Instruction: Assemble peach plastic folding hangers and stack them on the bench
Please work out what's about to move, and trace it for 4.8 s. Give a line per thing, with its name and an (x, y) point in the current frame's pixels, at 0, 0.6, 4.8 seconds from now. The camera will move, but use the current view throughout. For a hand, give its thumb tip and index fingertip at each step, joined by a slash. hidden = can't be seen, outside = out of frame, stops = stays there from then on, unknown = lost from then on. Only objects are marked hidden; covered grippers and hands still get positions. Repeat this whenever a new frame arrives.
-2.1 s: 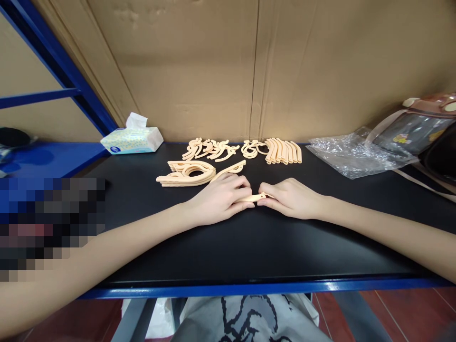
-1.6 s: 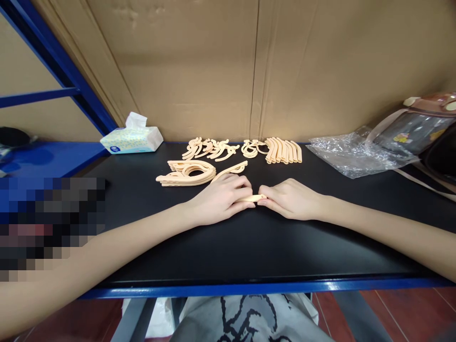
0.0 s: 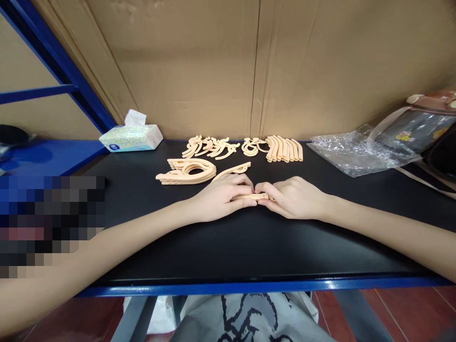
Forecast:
right hand: (261, 201)/(262, 194) (261, 202)/(260, 194) (262, 198)/(273, 197)

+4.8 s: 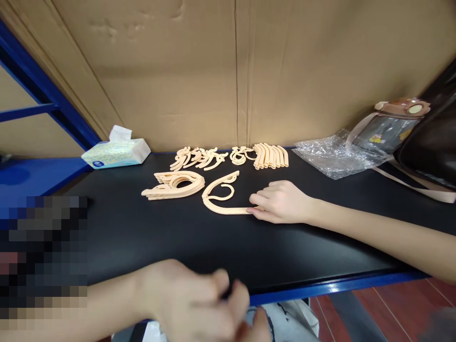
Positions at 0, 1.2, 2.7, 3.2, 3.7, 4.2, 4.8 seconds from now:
peach plastic folding hanger: (222, 195) (230, 194) (237, 198) (239, 198) (246, 204) (249, 211) (241, 197)
right hand: (250, 209)/(261, 207) (244, 220)/(256, 199) (257, 195)/(250, 191) (257, 191)/(254, 190) (255, 191)/(251, 193) (257, 196)/(255, 196) (249, 192)/(257, 198)

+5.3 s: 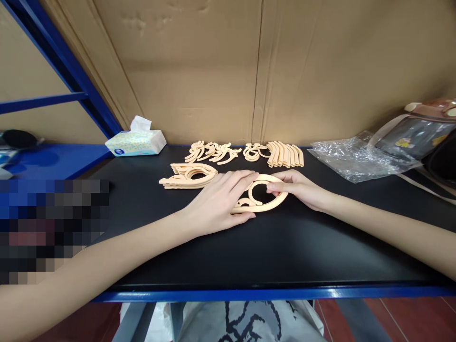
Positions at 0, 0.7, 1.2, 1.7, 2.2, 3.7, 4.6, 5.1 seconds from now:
peach plastic folding hanger: (258, 194) (257, 200) (189, 167) (189, 169) stops
left hand: (252, 212)/(260, 177) (254, 216)/(263, 180) (191, 176)/(197, 153) (192, 176)/(198, 157) (193, 183)/(203, 161) (185, 184)/(193, 153) stops
right hand: (266, 188)/(273, 195) (265, 184)/(263, 201) (263, 185)/(262, 197) (261, 193)/(261, 204) stops

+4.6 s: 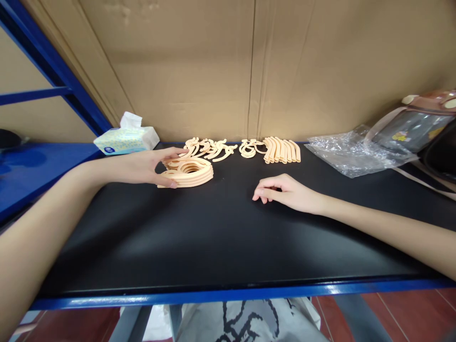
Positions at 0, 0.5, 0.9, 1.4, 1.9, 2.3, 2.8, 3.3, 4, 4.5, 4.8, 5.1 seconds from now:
left hand: (180, 182)/(188, 150) (180, 183)/(188, 151) (177, 185)/(184, 151) (172, 186)/(180, 149) (173, 187)/(179, 150) (180, 179)/(181, 147) (243, 216)/(246, 191) (250, 207)/(251, 197) (247, 208)/(256, 197) stops
right hand: (256, 193)/(256, 203) (256, 193)/(256, 203) (256, 193)/(256, 203) (256, 193)/(256, 203) (257, 193)/(256, 203) (256, 194)/(256, 203) (256, 193)/(255, 202) (273, 164)/(271, 173) (296, 150)/(291, 151) (301, 153)/(304, 151) (304, 154)/(308, 148) (305, 154)/(309, 148)

